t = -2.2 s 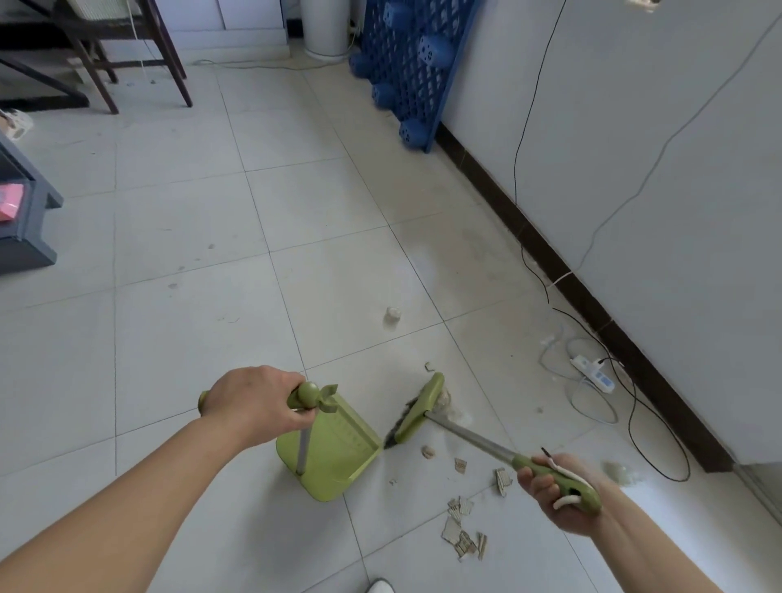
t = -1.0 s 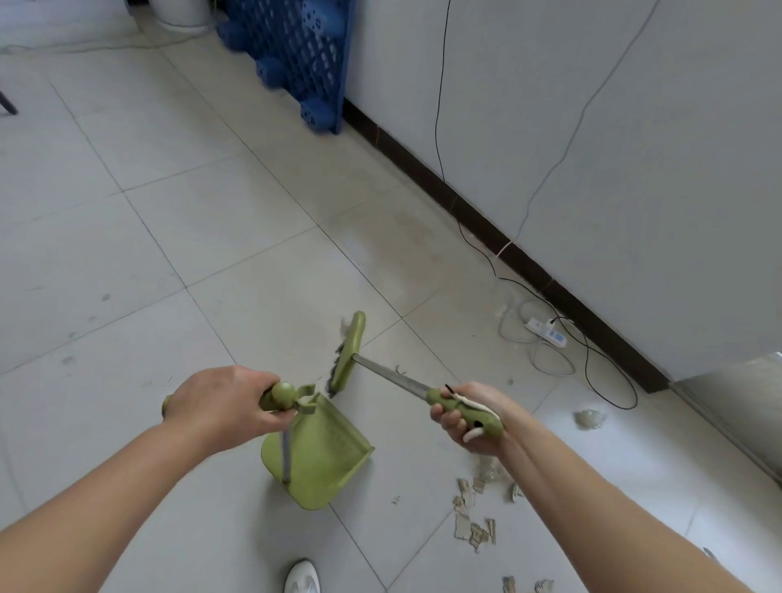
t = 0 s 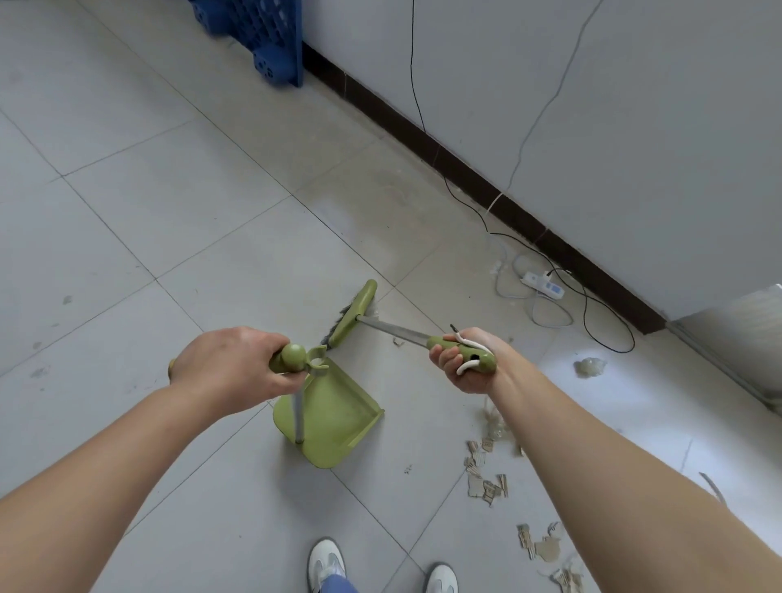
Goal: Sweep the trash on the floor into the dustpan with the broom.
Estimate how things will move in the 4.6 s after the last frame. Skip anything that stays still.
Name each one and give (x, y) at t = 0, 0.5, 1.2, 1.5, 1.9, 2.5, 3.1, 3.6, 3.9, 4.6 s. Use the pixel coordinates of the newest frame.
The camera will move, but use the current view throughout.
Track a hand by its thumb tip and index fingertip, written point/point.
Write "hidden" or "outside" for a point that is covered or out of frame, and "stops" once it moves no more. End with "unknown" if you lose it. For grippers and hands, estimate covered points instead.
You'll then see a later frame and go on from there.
green broom: (393, 330) (498, 407) (633, 526) (659, 556) (662, 508) (648, 360) (718, 412) (762, 491) (771, 505) (741, 339)
green long-handled dustpan: (325, 413) (411, 468) (483, 504) (503, 493) (523, 484) (589, 380) (650, 383) (668, 385) (671, 369) (669, 320)
cardboard and plastic scraps: (507, 495) (507, 495) (581, 542) (578, 537) (557, 521) (557, 521) (557, 521) (596, 521) (630, 531) (731, 449)
left hand: (303, 359)/(267, 369) (401, 397)/(368, 392) (494, 442)/(466, 427) (513, 438)/(484, 420) (540, 419)/(511, 399) (591, 335)/(565, 321) (661, 337)/(639, 325) (692, 347)/(674, 333) (700, 340)/(680, 325) (701, 295)/(685, 284)
right hand: (438, 344)/(436, 348) (559, 445)/(557, 457) outside outside (743, 580)/outside (683, 397)/(703, 403) (776, 465)/outside outside outside (776, 384)/(774, 379)

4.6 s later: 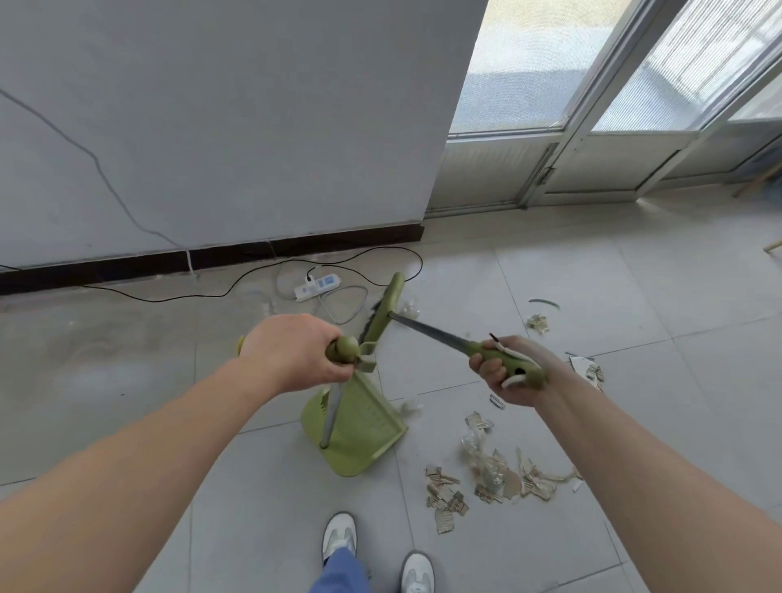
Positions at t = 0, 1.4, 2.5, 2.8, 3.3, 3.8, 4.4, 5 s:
green broom: (428, 331) (555, 475) (559, 267) (577, 293) (598, 334) (603, 298) (595, 211) (611, 278)
green long-handled dustpan: (351, 422) (394, 444) (486, 270) (495, 267) (505, 250) (520, 223) (524, 206) (532, 214)
cardboard and plastic scraps: (495, 472) (523, 491) (558, 388) (558, 388) (568, 371) (578, 341) (576, 311) (566, 348)
left hand: (354, 360)/(335, 358) (417, 375)/(392, 368) (507, 232)/(485, 226) (519, 231)/(500, 225) (544, 222)/(527, 214) (552, 200)/(538, 191) (551, 183)/(536, 173) (566, 199)/(553, 187)
right hand: (479, 349)/(473, 354) (630, 519)/(626, 532) (592, 297)/(589, 298) (619, 328)/(617, 327) (648, 394)/(643, 382) (647, 346)/(640, 338) (609, 238)/(609, 235) (637, 320)/(637, 308)

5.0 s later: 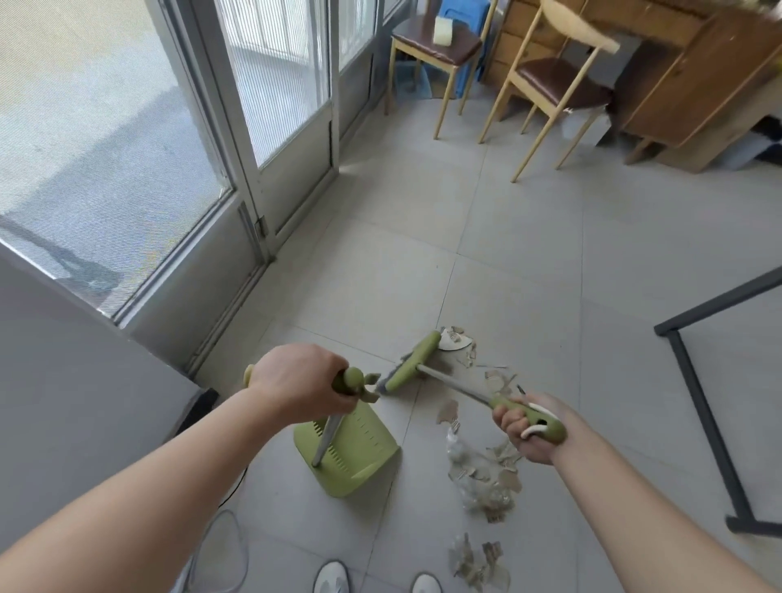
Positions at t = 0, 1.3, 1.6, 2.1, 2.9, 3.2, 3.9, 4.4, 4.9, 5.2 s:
green broom: (450, 381) (515, 360) (506, 315) (541, 336) (568, 453) (578, 442) (606, 413) (597, 473) (586, 515) (621, 547)
green long-handled dustpan: (343, 444) (442, 401) (460, 360) (477, 361) (462, 397) (466, 391) (476, 380) (475, 409) (449, 455) (437, 479)
cardboard and plastic scraps: (483, 474) (512, 471) (512, 471) (522, 462) (520, 489) (523, 489) (524, 492) (522, 504) (513, 540) (520, 548)
left hand: (354, 386)/(326, 383) (450, 345)/(427, 337) (465, 313)/(440, 304) (483, 310)/(460, 301) (477, 344)/(452, 329) (481, 339)/(456, 323) (481, 327)/(460, 313) (492, 355)/(469, 340) (474, 394)/(451, 374) (452, 410)/(430, 390)
right hand: (503, 400)/(501, 405) (557, 399)/(555, 407) (535, 345)/(532, 346) (569, 360)/(571, 359) (602, 511)/(599, 508) (625, 507)/(616, 501) (631, 454)/(623, 443) (626, 523)/(621, 511) (624, 573)/(614, 563) outside

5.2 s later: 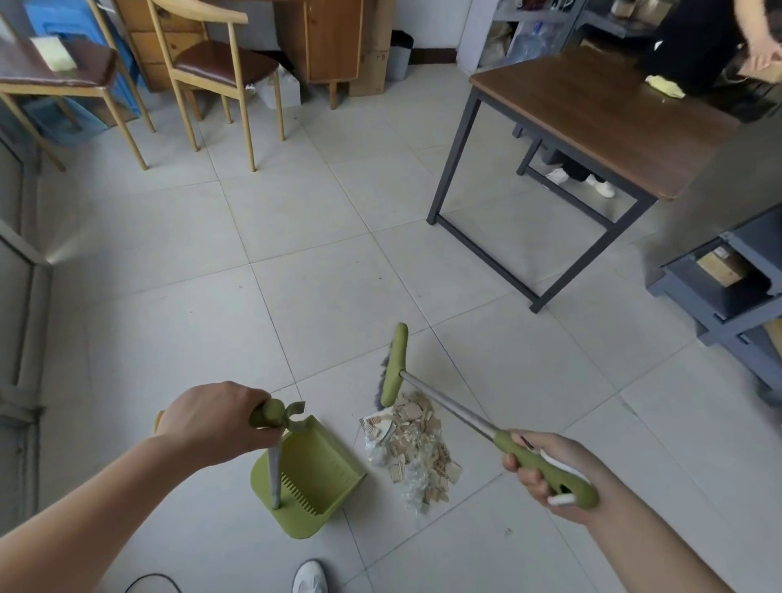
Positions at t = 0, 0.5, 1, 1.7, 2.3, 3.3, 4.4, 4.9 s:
green broom: (442, 401) (494, 421) (474, 440) (387, 516) (415, 447) (423, 489) (451, 539) (491, 550)
green long-handled dustpan: (304, 477) (325, 496) (338, 489) (337, 488) (303, 492) (329, 487) (391, 495) (387, 502)
cardboard and plastic scraps: (412, 450) (412, 450) (425, 449) (409, 486) (361, 480) (372, 485) (399, 492) (390, 493)
left hand: (279, 418)/(252, 419) (287, 455)/(258, 447) (307, 442)/(278, 437) (301, 462)/(265, 460) (274, 459)/(244, 459) (300, 466)/(268, 460) (368, 465)/(345, 455) (357, 458)/(332, 447)
right hand: (509, 439)/(499, 444) (530, 456)/(531, 472) (512, 495)/(508, 508) (710, 563)/(701, 576) (454, 501)/(448, 506) (514, 582)/(497, 570) outside outside

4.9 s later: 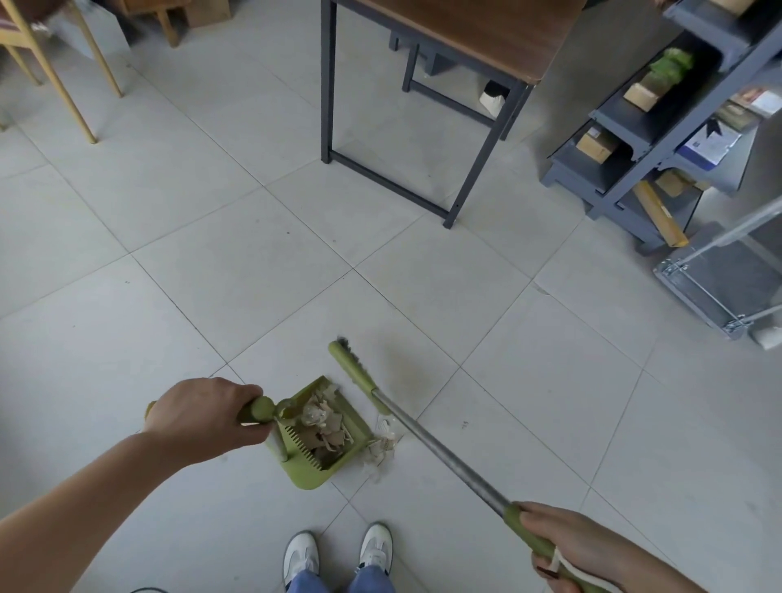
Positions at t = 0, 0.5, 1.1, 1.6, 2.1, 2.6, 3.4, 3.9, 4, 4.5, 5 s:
green broom: (428, 440) (445, 479) (352, 489) (390, 424) (343, 444) (347, 470) (370, 444) (359, 465) (357, 466) (375, 453) (371, 391)
green long-handled dustpan: (316, 435) (299, 466) (302, 481) (290, 476) (287, 476) (285, 478) (294, 472) (295, 484) (295, 487) (296, 497) (281, 464)
cardboard and plastic scraps: (328, 428) (309, 455) (308, 470) (299, 458) (295, 453) (288, 466) (302, 460) (302, 472) (301, 476) (307, 488) (294, 446)
left hand: (273, 406)/(243, 405) (256, 442)/(226, 438) (263, 447)/(233, 442) (239, 460)/(203, 476) (246, 455)/(215, 473) (238, 464)/(205, 477) (247, 466)/(215, 488) (255, 462)/(224, 477) (254, 463)/(225, 476) (254, 453)/(224, 459) (225, 381)/(190, 383)
right hand: (520, 514)/(500, 512) (476, 556)/(479, 584) (403, 563)/(405, 592) (462, 484)/(467, 504) (384, 488)/(383, 509) (427, 516)/(406, 524) (416, 476)/(418, 498) (415, 487)/(424, 509) (415, 483)/(422, 502) (445, 463)/(449, 461) (438, 351)/(448, 357)

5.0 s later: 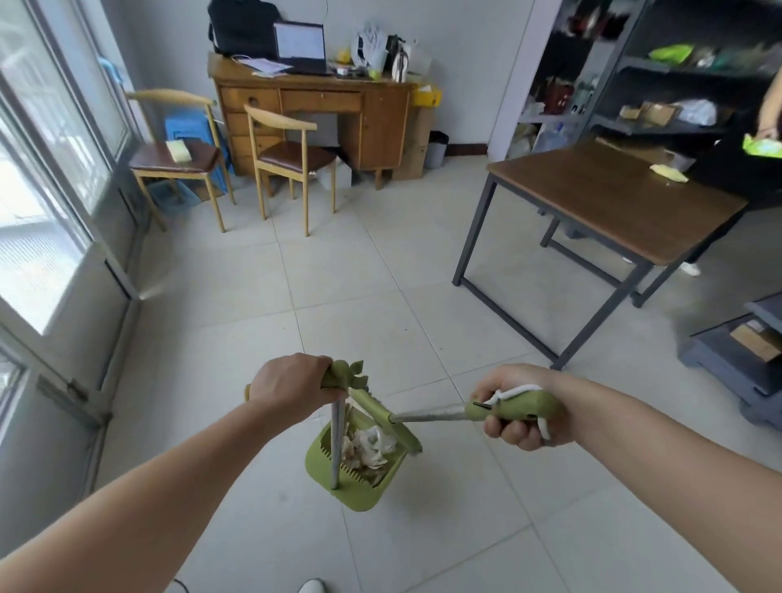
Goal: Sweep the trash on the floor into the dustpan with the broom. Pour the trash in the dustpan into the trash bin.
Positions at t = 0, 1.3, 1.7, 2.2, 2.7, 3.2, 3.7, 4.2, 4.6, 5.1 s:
green broom: (430, 415) (384, 196) (398, 159) (391, 134) (387, 110) (406, 100) (421, 94) (427, 84) (435, 77) (454, 75)
green long-handled dustpan: (354, 455) (344, 248) (368, 213) (364, 178) (359, 144) (381, 132) (400, 120) (409, 107) (417, 96) (436, 94)
cardboard and plastic scraps: (367, 447) (351, 244) (373, 209) (368, 176) (363, 143) (385, 132) (404, 119) (411, 106) (420, 96) (439, 94)
left hand: (347, 383)/(328, 378) (339, 197)/(325, 195) (358, 166)/(345, 166) (359, 138)/(347, 137) (358, 112)/(348, 110) (378, 105)/(369, 103) (397, 96)/(389, 95) (408, 86)/(401, 86) (419, 79)/(412, 79) (436, 78)/(431, 78)
right hand: (481, 407)/(487, 412) (412, 181)/(415, 186) (425, 145)/(428, 150) (415, 123)/(417, 126) (409, 100)/(410, 104) (425, 92)/(426, 95) (438, 86)/(437, 92) (443, 77)/(443, 82) (451, 71)/(449, 76) (468, 70)/(467, 75)

